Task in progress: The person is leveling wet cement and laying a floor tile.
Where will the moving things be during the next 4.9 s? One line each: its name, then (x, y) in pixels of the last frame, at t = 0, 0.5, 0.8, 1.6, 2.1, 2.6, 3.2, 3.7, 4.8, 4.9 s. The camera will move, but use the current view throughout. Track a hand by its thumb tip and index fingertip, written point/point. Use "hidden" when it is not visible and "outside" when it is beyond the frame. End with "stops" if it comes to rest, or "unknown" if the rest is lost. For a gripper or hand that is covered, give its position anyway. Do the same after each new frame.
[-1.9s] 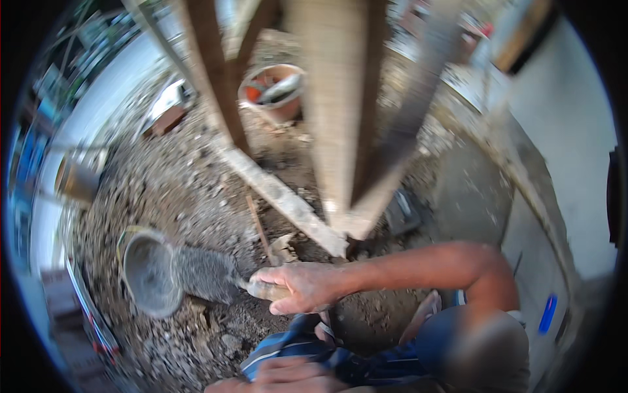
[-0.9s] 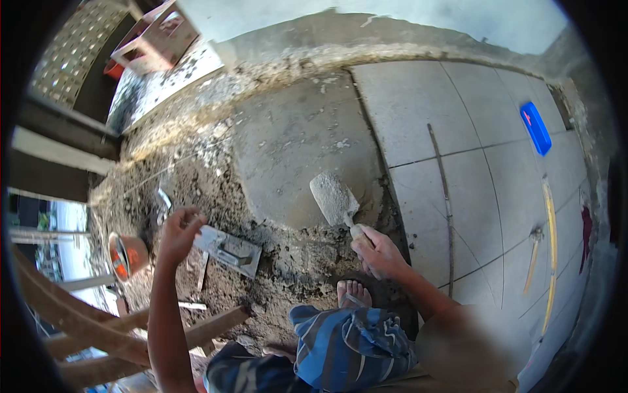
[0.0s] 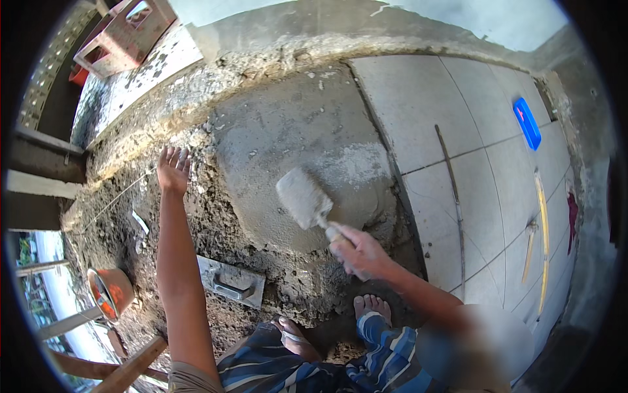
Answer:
metal trowel with wooden handle: (314, 211) (336, 171) (340, 145) (276, 129) (298, 113) (323, 106) (262, 182) (280, 214) (319, 156) (327, 130)
left hand: (163, 147)/(174, 147) (170, 144)/(183, 143) (172, 143)/(188, 141) (168, 145)/(188, 140) (169, 151)/(190, 145) stops
right hand: (335, 246)/(332, 226) (350, 201)/(347, 186) (354, 171)/(353, 160) (290, 147)/(288, 143) (306, 127)/(306, 123) (335, 123)/(333, 122) (286, 197)/(282, 185) (310, 218)/(302, 206) (351, 167)/(342, 159) (353, 147)/(346, 140)

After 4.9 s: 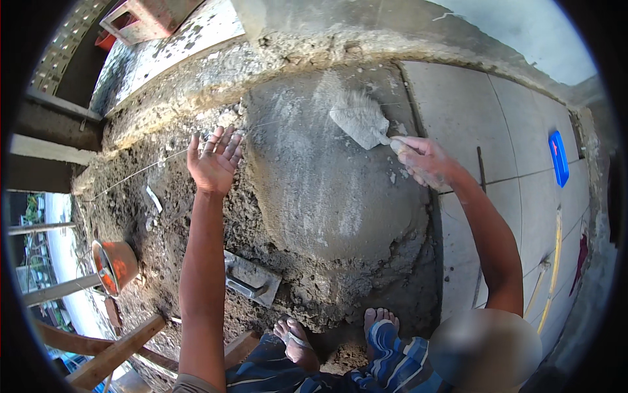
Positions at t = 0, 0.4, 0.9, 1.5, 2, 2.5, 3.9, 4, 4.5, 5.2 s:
metal trowel with wooden handle: (373, 135) (391, 126) (412, 146) (415, 192) (410, 106) (425, 182) (368, 78) (336, 80) (339, 177) (315, 140)
left hand: (194, 135)/(223, 129) (196, 135)/(225, 129) (197, 133)/(226, 128) (202, 135)/(233, 130) (207, 129)/(239, 122) (211, 126)/(241, 120) (220, 128)/(244, 126) (216, 132)/(239, 129) (204, 135)/(226, 132) (198, 138)/(222, 134)
right hand: (399, 158)/(390, 148) (418, 153)/(408, 141) (440, 172)/(430, 157) (444, 222)/(436, 204) (426, 127)/(417, 121) (444, 210)/(435, 201) (370, 131)/(373, 106) (323, 130)/(334, 102) (348, 237)/(355, 204) (327, 210)/(335, 181)

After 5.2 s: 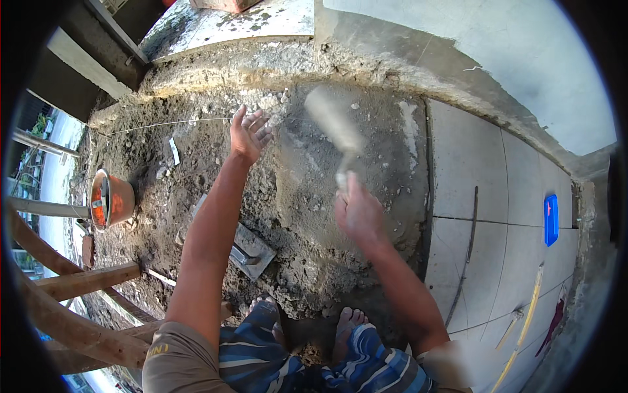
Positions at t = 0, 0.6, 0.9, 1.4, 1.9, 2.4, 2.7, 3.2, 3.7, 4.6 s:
metal trowel with wooden handle: (342, 140) (338, 118) (309, 77) (317, 76) (341, 250) (272, 287) (285, 301) outside (153, 386) (153, 386)
left hand: (243, 107)/(262, 112) (243, 111)/(265, 117) (244, 112)/(269, 116) (245, 112)/(268, 117) (227, 181)/(237, 182) outside outside outside outside outside
right hand: (339, 197)/(352, 176) (339, 176)/(351, 148) (303, 97)/(307, 73) (304, 122)/(317, 102) (340, 298)/(347, 281) (270, 325)/(282, 318) (272, 342)/(287, 336) outside outside unknown

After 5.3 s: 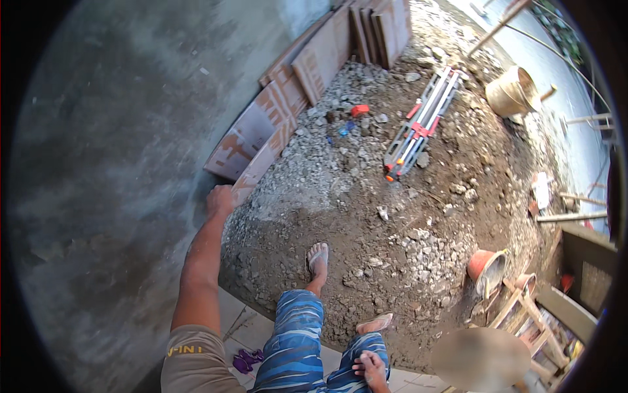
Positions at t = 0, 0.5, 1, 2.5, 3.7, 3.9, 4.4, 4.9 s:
square light grey floor tile: (259, 165) (322, 280) (433, 388) (458, 353) (459, 355) stops
left hand: (237, 195)/(231, 193) (283, 327)/(273, 319) outside (470, 351)/(470, 347) (469, 351)/(470, 347) (469, 350)/(469, 347) (473, 351)/(474, 348) (476, 353)/(478, 347)
right hand: (362, 356)/(360, 353) (373, 351)/(362, 343) outside (442, 374)/(438, 373) (444, 374)/(440, 373) stops

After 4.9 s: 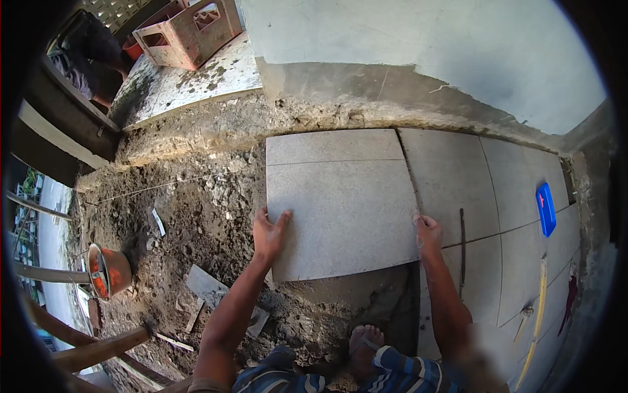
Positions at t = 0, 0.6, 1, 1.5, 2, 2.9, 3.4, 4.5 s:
left hand: (287, 212)/(271, 210) (289, 208)/(276, 207) (293, 208)/(280, 206) (291, 208)/(280, 206) (283, 211)/(275, 210) (293, 206)/(280, 204) (285, 204)/(278, 204) (279, 203)/(259, 196)
right hand: (417, 215)/(413, 221) (417, 213)/(414, 220) (417, 215)/(420, 205) (415, 214)/(421, 207) (410, 214)/(416, 206) (418, 214)/(421, 206) (419, 217)/(419, 214) (413, 215)/(415, 228)

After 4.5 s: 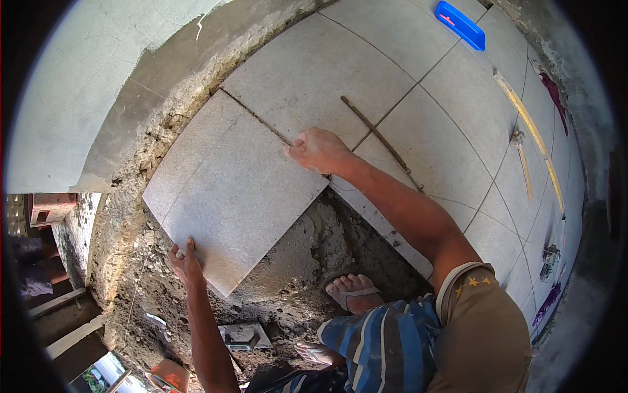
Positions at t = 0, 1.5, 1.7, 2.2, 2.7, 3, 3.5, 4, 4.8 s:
right hand: (288, 152)/(306, 158) (325, 191)/(321, 202) (323, 192)/(321, 203) (325, 192)/(321, 204) (325, 193)/(322, 205) (328, 192)/(327, 205) (330, 192)/(330, 205) (337, 187)/(334, 198) (337, 184)/(335, 198)

